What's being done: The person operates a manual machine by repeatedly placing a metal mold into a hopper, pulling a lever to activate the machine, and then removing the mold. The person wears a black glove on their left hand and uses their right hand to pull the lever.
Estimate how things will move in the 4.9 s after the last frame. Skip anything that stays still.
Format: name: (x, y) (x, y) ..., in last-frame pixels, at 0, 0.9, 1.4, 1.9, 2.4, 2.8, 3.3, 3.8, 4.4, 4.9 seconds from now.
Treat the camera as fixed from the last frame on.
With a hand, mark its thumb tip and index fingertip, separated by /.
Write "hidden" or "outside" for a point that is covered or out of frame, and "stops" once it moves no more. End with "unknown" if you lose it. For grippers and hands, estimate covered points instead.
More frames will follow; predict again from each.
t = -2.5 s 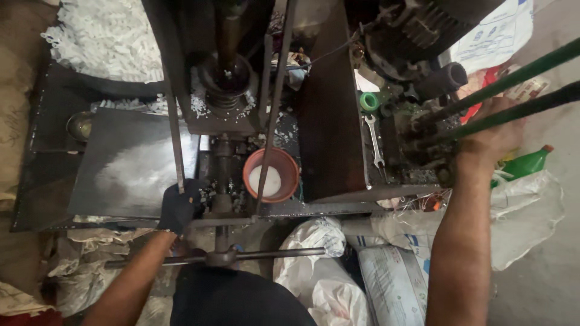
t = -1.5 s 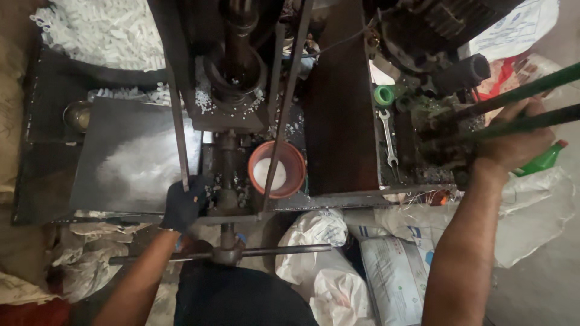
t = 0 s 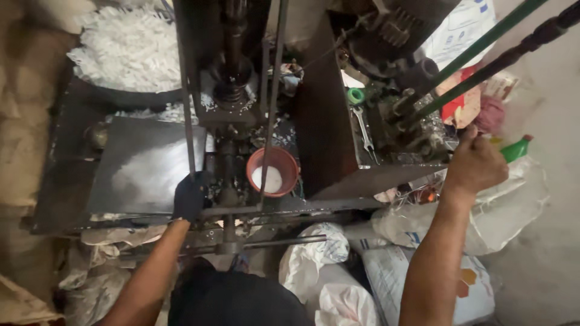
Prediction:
black control lever: (462, 156) (462, 156) (476, 143) stops
handful of white plastic pellets: hidden hidden hidden hidden (277, 188) (293, 170) (296, 89) hidden hidden (237, 91)
left hand: (203, 179)/(205, 181) (206, 183)/(209, 180) (207, 178)/(211, 182) (214, 179)/(215, 186) (219, 177)/(219, 175) (211, 180)/(216, 181) (213, 187)/(218, 185) (215, 191)/(217, 190) (215, 188)/(217, 185) (212, 183)/(218, 185)
right hand: (469, 134)/(470, 147) (473, 138)/(472, 147) (330, 164)/(333, 160) (264, 177)/(267, 177) (274, 169)/(272, 173) (293, 152)/(293, 160) (300, 66)/(293, 78) (281, 40)/(268, 37) (293, 39)/(282, 53) (271, 176)/(276, 167)

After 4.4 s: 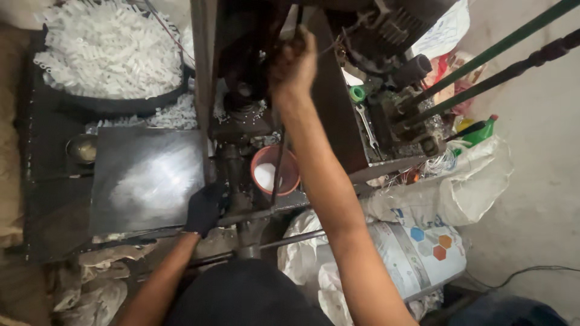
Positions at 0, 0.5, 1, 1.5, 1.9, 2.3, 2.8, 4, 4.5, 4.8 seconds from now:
metal T-bar clamp handle: (248, 251) (248, 251) (248, 251) (248, 251) (248, 251) (248, 251) (249, 250) (248, 234) (250, 250) (252, 242)
black control lever: (467, 132) (467, 132) (467, 132) (459, 105) (457, 104) (463, 107) (463, 117) stops
left hand: (223, 187)/(222, 183) (217, 181)/(222, 182) (220, 176)/(221, 186) (220, 181)/(223, 187) (218, 186)/(222, 187) (221, 188)/(208, 182) (181, 270)/(176, 270) (174, 253)/(173, 252) (143, 199)/(153, 199) (183, 184)/(185, 177)
right hand: (307, 29)/(295, 44) (271, 166)/(275, 157) (360, 158)/(363, 154) (459, 69)/(458, 70) (463, 68)/(459, 70) (467, 70)/(462, 78) (350, 211)/(340, 212) (216, 266)/(215, 263) (148, 256)/(153, 254) (235, 160)/(234, 167)

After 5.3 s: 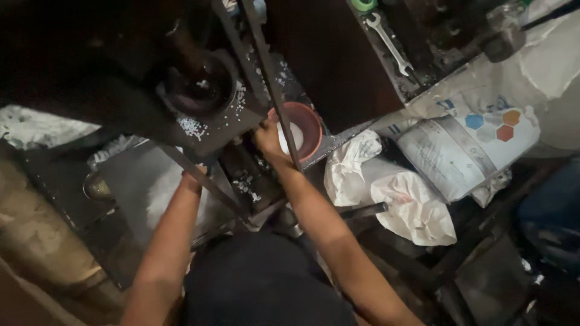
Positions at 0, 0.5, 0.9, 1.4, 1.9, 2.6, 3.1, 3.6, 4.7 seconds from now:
metal mold block with pins: (199, 138) (188, 143) (160, 189) (156, 196) (157, 195) (157, 195) (179, 174) (171, 209) (192, 204)
flat metal mold plate: hidden (194, 151) (169, 197) (169, 204) (185, 214) (203, 148) hidden hidden hidden
left hand: (218, 141)/(207, 128) (193, 157)/(171, 142) (161, 209)/(138, 201) (152, 228)/(156, 224) (181, 243)/(170, 223) (212, 151)/(205, 146) (186, 166)/(187, 145) (185, 218)/(162, 194) (204, 211)/(189, 183)
right hand: (255, 124)/(251, 128) (260, 134)/(261, 131) (201, 219)/(195, 205) (159, 223)/(181, 175) (178, 233)/(191, 185) (259, 178)/(260, 171) (259, 178)/(261, 171) (260, 175)/(262, 170) (259, 180)/(261, 175)

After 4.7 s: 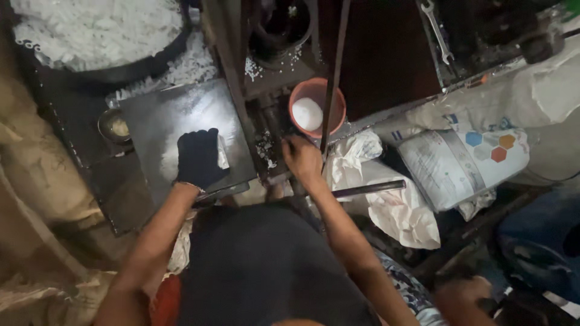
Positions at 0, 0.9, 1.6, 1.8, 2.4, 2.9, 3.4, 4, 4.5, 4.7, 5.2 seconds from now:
metal mold block with pins: (218, 152) (190, 154) (195, 149) (194, 155) (194, 150) (189, 150) (198, 152) stops
flat metal mold plate: hidden hidden hidden hidden hidden hidden hidden hidden (242, 113) (232, 130) (216, 158)
white molded plastic piece: hidden hidden (205, 160) (206, 164) (148, 63) hidden hidden hidden hidden hidden hidden
left hand: (226, 164)/(216, 133) (174, 138)/(169, 129) (168, 134)/(165, 131) (167, 142)/(166, 139) (178, 176)/(153, 151) (182, 168)/(147, 146) (195, 167)/(180, 164) (244, 110)/(238, 97) (243, 120)/(239, 109) (231, 150)/(223, 137) (168, 176)/(162, 167)
right hand: (285, 141)/(286, 136) (214, 170)/(214, 169) (214, 164)/(212, 164) (219, 166)/(217, 168) (158, 68)/(158, 73) (186, 146)/(156, 125) (192, 148)/(178, 140) (294, 137)/(298, 137) (287, 145)/(289, 143) (266, 168)/(264, 162) (206, 168)/(226, 140)

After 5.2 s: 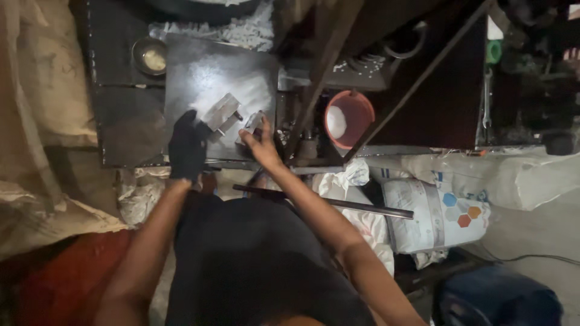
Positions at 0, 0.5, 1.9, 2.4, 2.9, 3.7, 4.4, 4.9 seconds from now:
metal T-bar clamp handle: (310, 200) (310, 200) (310, 200) (306, 198) (290, 191) (305, 200) (319, 196) (319, 196)
metal mold block with pins: (221, 112) (240, 112) (298, 70) (301, 79) stops
left hand: (205, 126)/(202, 115) (238, 131)/(224, 100) (309, 76)/(302, 66) (235, 120)/(242, 117) (229, 192)/(229, 178) (256, 211)/(248, 190) (309, 143)/(307, 130) (312, 133)/(315, 134)
right hand: (240, 132)/(265, 113) (257, 139)/(259, 129) (331, 128)/(333, 131) (346, 204)/(352, 200) (300, 195)/(298, 191) (408, 175)/(403, 187) (426, 166)/(425, 168) outside

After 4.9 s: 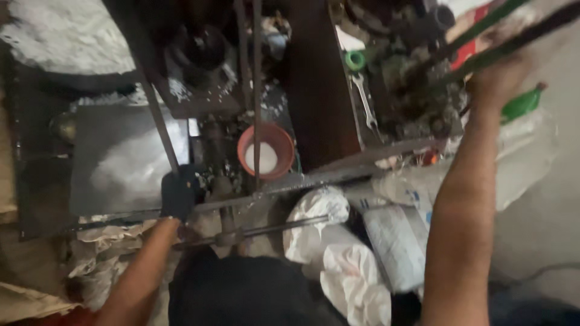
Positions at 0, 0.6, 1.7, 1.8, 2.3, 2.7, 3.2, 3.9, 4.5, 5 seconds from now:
metal T-bar clamp handle: (230, 237) (230, 237) (230, 237) (230, 237) (230, 237) (230, 237) (230, 237) (237, 232) (234, 227) (222, 224)
black control lever: (489, 86) (482, 88) (489, 87) (489, 86) (493, 89) (463, 108) (471, 128) (487, 100) hidden hidden
left hand: (192, 170)/(199, 170) (192, 164)/(202, 169) (195, 162)/(202, 171) (196, 164)/(203, 170) (197, 167)/(205, 170) (193, 164)/(199, 167) (190, 167)/(187, 163) (169, 247)/(165, 246) (168, 240)/(163, 241) (175, 227)/(178, 227)
right hand: (506, 36)/(505, 42) (480, 46)/(478, 53) (485, 44)/(481, 55) (486, 42)/(480, 57) (484, 37)/(474, 53) (457, 63)/(470, 61) (491, 110)/(486, 124) (355, 190)/(348, 188) (342, 201)/(331, 209) (127, 259)/(127, 257)

